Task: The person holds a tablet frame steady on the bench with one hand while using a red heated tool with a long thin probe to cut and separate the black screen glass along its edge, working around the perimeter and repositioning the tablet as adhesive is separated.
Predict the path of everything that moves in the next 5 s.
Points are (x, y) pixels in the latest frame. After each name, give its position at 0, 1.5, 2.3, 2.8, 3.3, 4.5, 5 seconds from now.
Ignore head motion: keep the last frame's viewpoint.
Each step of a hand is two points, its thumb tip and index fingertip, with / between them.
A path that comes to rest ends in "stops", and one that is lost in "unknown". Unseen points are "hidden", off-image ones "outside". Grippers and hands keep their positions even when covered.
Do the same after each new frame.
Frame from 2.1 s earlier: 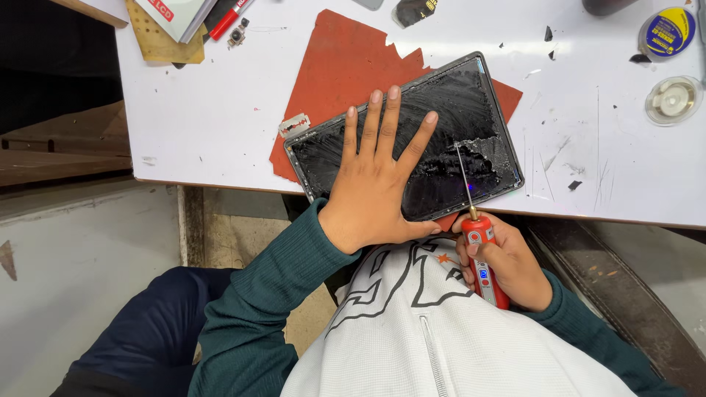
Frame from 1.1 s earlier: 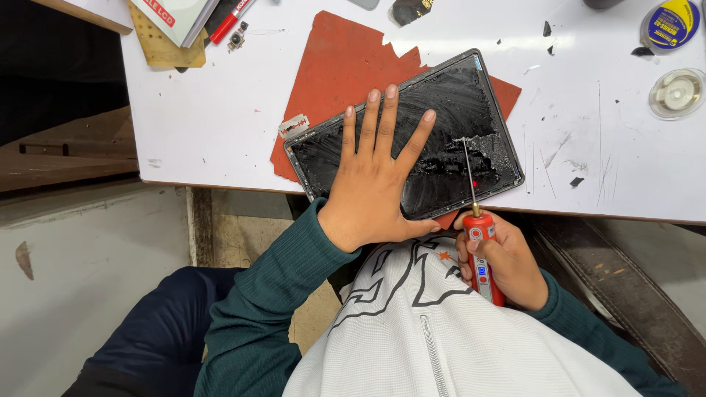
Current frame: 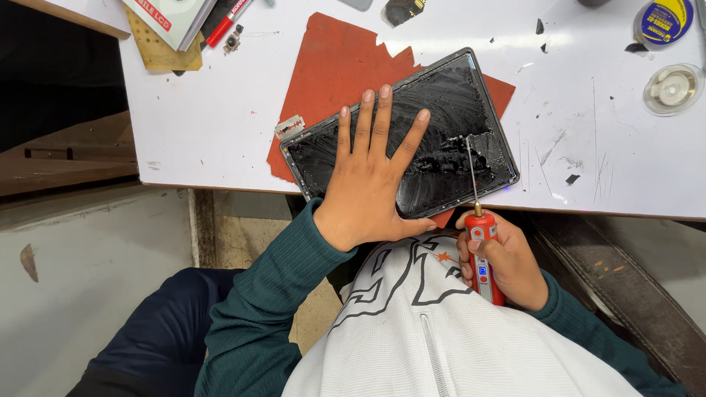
red handheld tool with long thin metal probe: (481, 233) (478, 230) (474, 235) (452, 257) (438, 280) (476, 259) (512, 206)
left hand: (435, 225)/(422, 111) (430, 222)/(417, 107) (433, 229)/(420, 110) (405, 225)/(411, 216) (211, 231)/(226, 236) (153, 260)/(184, 257) (413, 153)/(410, 134)
right hand: (473, 243)/(457, 227) (472, 242)/(457, 225) (465, 252)/(453, 234) (456, 287)/(432, 265) (449, 301)/(436, 289) (479, 287)/(462, 266) (489, 222)/(493, 195)

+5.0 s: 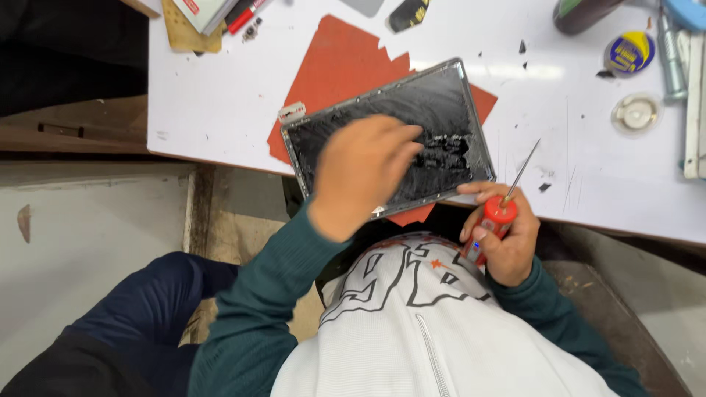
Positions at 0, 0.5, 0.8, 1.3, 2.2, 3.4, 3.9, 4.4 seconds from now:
red handheld tool with long thin metal probe: (499, 213) (487, 215) (487, 215) (487, 216) (471, 233) (464, 236) stops
left hand: (408, 150)/(407, 132) (440, 142)/(437, 136) (429, 150)/(425, 148) (441, 144)/(443, 139) (231, 204)/(214, 192) (409, 237)/(401, 120) stops
right hand: (476, 227)/(482, 202) (465, 227)/(470, 203) (466, 226)/(470, 203) (467, 227)/(471, 202) (465, 253)/(448, 234) (456, 245)/(443, 231) stops

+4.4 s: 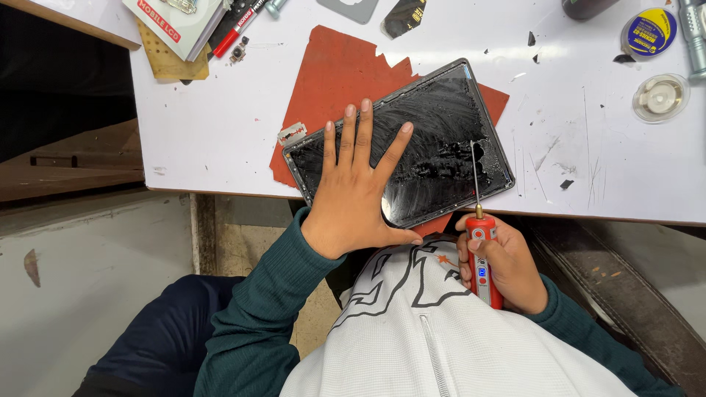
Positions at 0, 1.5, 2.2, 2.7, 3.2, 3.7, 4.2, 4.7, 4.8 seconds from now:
red handheld tool with long thin metal probe: (481, 233) (479, 232) (443, 275) (495, 257) (516, 254) (528, 258) (533, 264) stops
left hand: (422, 244)/(407, 124) (421, 246)/(406, 125) (385, 248)/(390, 239) (179, 271)/(199, 266) (405, 219)/(387, 173) (478, 202)/(469, 143) stops
right hand: (472, 243)/(457, 228) (472, 245)/(457, 232) (452, 303)/(435, 291) (488, 278)/(476, 269) (511, 274)/(494, 257) (520, 278)/(505, 260) (525, 285)/(510, 268) stops

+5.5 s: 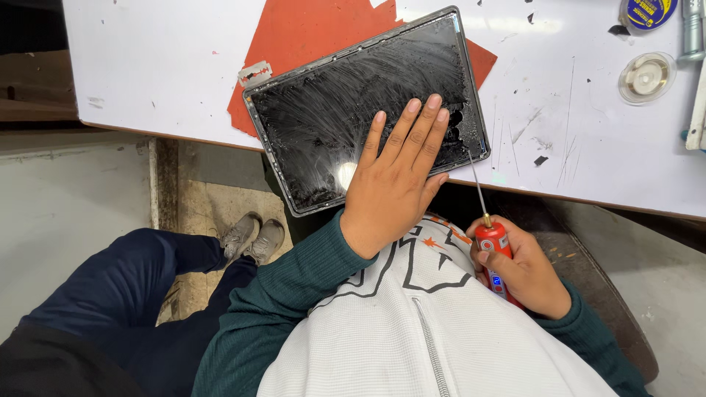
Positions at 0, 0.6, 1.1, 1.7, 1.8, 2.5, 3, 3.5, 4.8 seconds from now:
red handheld tool with long thin metal probe: (491, 238) (482, 226) (483, 223) (482, 227) (481, 228) (485, 230) (482, 229) (484, 228) (488, 233)
right hand: (480, 255)/(470, 238) (472, 245)/(461, 228) (471, 242)/(461, 226) (472, 245)/(462, 231) (472, 246)/(461, 232) (474, 247)/(464, 232) (472, 246)/(460, 232) (473, 244)/(464, 231) (476, 250)/(467, 235)

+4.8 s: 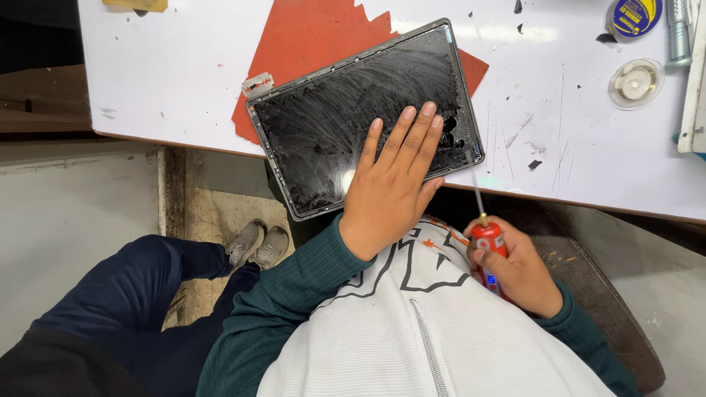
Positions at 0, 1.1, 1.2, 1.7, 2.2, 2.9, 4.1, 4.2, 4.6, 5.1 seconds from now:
red handheld tool with long thin metal probe: (488, 237) (459, 262) (472, 250) (475, 222) (477, 224) (483, 223) (449, 260) (455, 262) (476, 222) (469, 210)
left hand: (440, 180)/(437, 119) (182, 199)/(191, 203) (100, 226)/(107, 227) (398, 191)/(377, 126) (453, 198)/(449, 133) (454, 201)/(450, 134) (329, 194)/(342, 199) (206, 193)/(221, 198) (216, 176)/(162, 157) (444, 202)/(442, 134)
right hand: (476, 254)/(467, 240) (465, 291)/(445, 269) (465, 273)/(453, 254) (465, 233)/(456, 220) (464, 240)/(457, 223) (471, 239)/(462, 224) (453, 291)/(432, 268) (458, 292)/(438, 270) (464, 237)/(455, 222) (457, 221)/(448, 210)

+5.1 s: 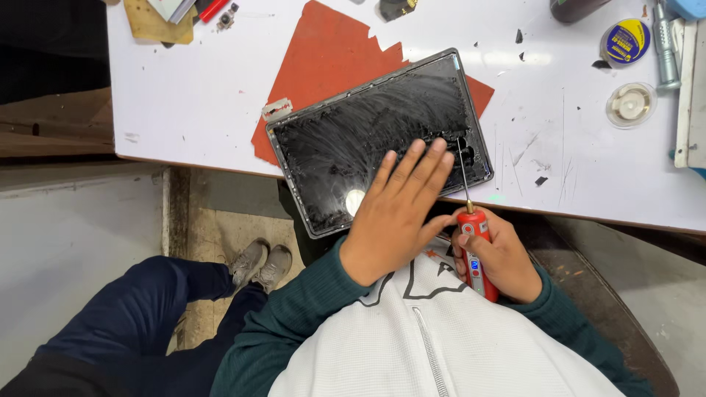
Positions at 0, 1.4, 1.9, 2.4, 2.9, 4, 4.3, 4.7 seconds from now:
red handheld tool with long thin metal probe: (473, 226) (472, 253) (472, 270) (491, 251) (498, 257) stops
left hand: (450, 218)/(447, 153) (441, 219)/(446, 210) (241, 185)/(259, 193) (375, 207)/(368, 185) (437, 224)/(434, 165) stops
right hand: (462, 236)/(453, 226) (466, 284)/(454, 262) (471, 298)/(453, 279) (479, 269)/(471, 254) (485, 275)/(478, 259) stops

